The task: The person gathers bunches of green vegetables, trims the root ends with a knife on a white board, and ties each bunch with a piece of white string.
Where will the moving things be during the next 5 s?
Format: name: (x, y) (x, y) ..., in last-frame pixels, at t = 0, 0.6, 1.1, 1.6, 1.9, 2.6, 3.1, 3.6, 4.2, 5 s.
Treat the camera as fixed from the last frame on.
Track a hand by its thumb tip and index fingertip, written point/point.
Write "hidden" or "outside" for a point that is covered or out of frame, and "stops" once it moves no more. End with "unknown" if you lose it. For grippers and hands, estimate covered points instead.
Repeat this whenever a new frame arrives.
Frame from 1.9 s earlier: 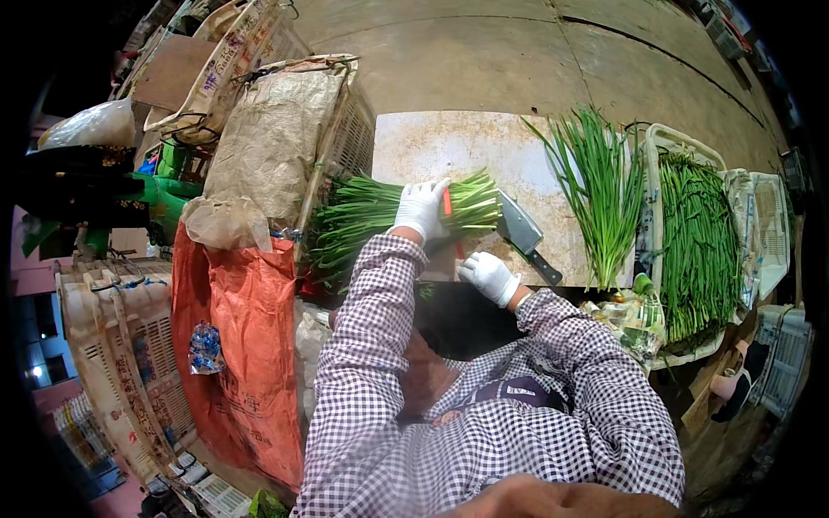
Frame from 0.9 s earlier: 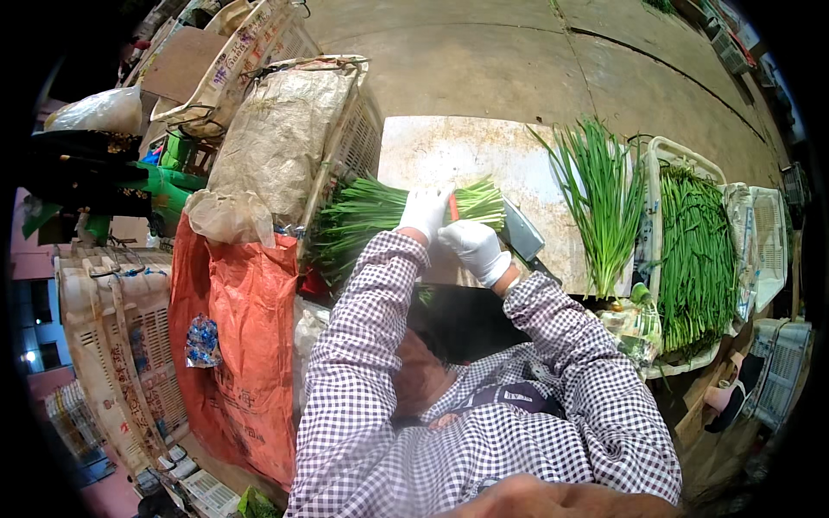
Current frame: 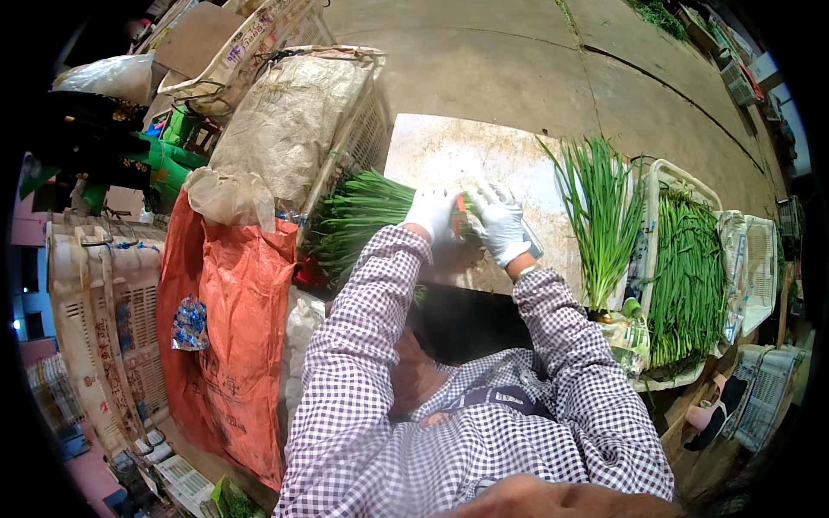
bunch of green chives: (390, 207) (391, 213) (393, 211) (393, 208) (394, 205) (390, 209) (371, 184) (378, 188) (380, 192) (396, 208)
red tie strip: (461, 208) (459, 189) (457, 185) (459, 220) (459, 211) (459, 198) (454, 178) (456, 183) (457, 197) (458, 218)
left hand: (454, 235)/(455, 194) (458, 236)/(452, 184) (457, 237)/(455, 192) (454, 232)/(451, 178) (452, 225)/(456, 185) (460, 215)/(452, 210) (454, 165)/(448, 162) (457, 170)/(451, 167) (469, 193)/(470, 188) (463, 223)/(456, 226)
right hand: (470, 217)/(472, 190) (468, 201)/(470, 192) (467, 177)/(475, 168) (457, 199)/(461, 197) (461, 220)/(459, 215) (462, 212)/(462, 207) (457, 164)/(461, 162) (463, 174)/(460, 167) (444, 222)/(428, 203) (449, 200)/(454, 199)

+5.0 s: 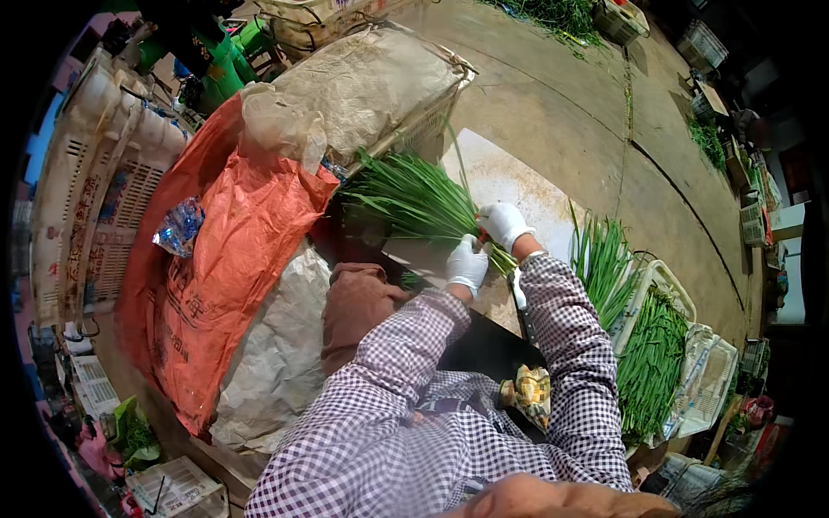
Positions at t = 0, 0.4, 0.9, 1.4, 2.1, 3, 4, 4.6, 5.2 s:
bunch of green chives: (430, 207) (429, 206) (425, 197) (422, 210) (437, 238) (397, 234) (398, 230) (395, 223) (396, 220)
cleaver with black handle: (519, 293) (519, 293) (519, 293) (519, 293) (535, 315) (545, 292) (533, 287) (521, 275) (509, 251)
left hand: (484, 245)/(476, 246) (489, 242)/(483, 243) (486, 218)/(482, 220) (468, 255)/(493, 224) (461, 267)/(469, 250) (482, 291)/(500, 248) (488, 276)/(501, 235) (490, 271)/(491, 243) (490, 270)/(495, 240)
right hand: (480, 221)/(482, 222) (480, 219)/(486, 219) (492, 242)/(495, 245) (525, 329)/(537, 319) (548, 368)/(553, 360) (529, 332)/(538, 315) (519, 326)/(527, 318) (513, 319)/(514, 316) (502, 290)/(502, 287)

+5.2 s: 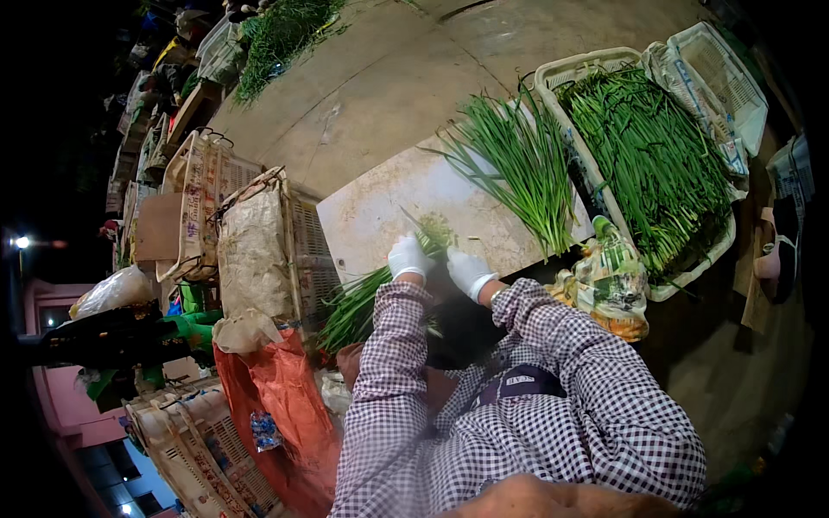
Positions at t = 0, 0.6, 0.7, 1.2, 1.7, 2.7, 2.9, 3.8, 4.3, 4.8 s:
bunch of green chives: (372, 286) (385, 270) (371, 273) (331, 346) (344, 366) (488, 469) (488, 469) hidden hidden hidden
red tie strip: hidden (390, 280) (374, 290) (294, 397) (314, 455) hidden hidden hidden hidden hidden
cleaver with black handle: (425, 233) (441, 227) (442, 253) (444, 238) (440, 245) stops
bunch of green chives: (519, 171) (519, 171) (519, 171) (519, 171) (519, 171) (519, 171) (519, 171) (518, 163) (539, 158) (527, 155)
left hand: (434, 257)/(412, 238) (403, 280)/(377, 258) (389, 281)/(357, 264) (316, 397)/(286, 396) (340, 487)/(311, 458) (502, 487)/(476, 485) (494, 480)/(479, 477) (508, 241)/(506, 231) (540, 209)/(541, 218) (533, 212)/(533, 216)
right hand: (454, 261)/(455, 257) (476, 231)/(473, 229) (477, 247)/(471, 244) (475, 248)/(463, 232) (389, 406)/(347, 401) (417, 381)/(389, 384) (441, 345)/(416, 347) (539, 229)/(566, 193) (562, 216)/(566, 205) (566, 210)/(569, 195)

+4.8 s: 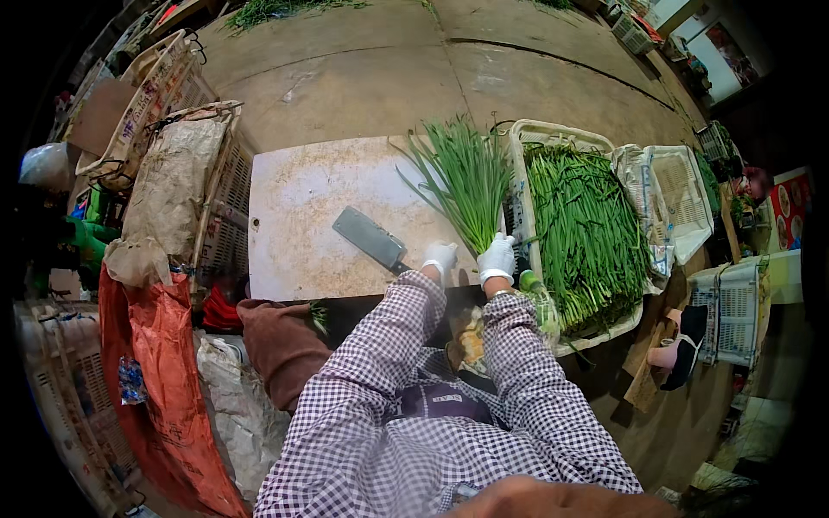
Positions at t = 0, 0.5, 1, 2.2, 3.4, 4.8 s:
bunch of green chives: (471, 190) (466, 200) (500, 160) (392, 203) (481, 177) (439, 201)
left hand: (455, 243)/(454, 247) (475, 219)/(482, 226) (489, 225)/(484, 192) (345, 197)/(348, 188) (223, 300)/(211, 302) (227, 293)/(225, 293)
right hand: (489, 251)/(497, 239) (464, 273)/(463, 268) (474, 220)/(467, 209) (510, 227)/(499, 210) (573, 213)/(573, 189) (532, 227)/(527, 208)

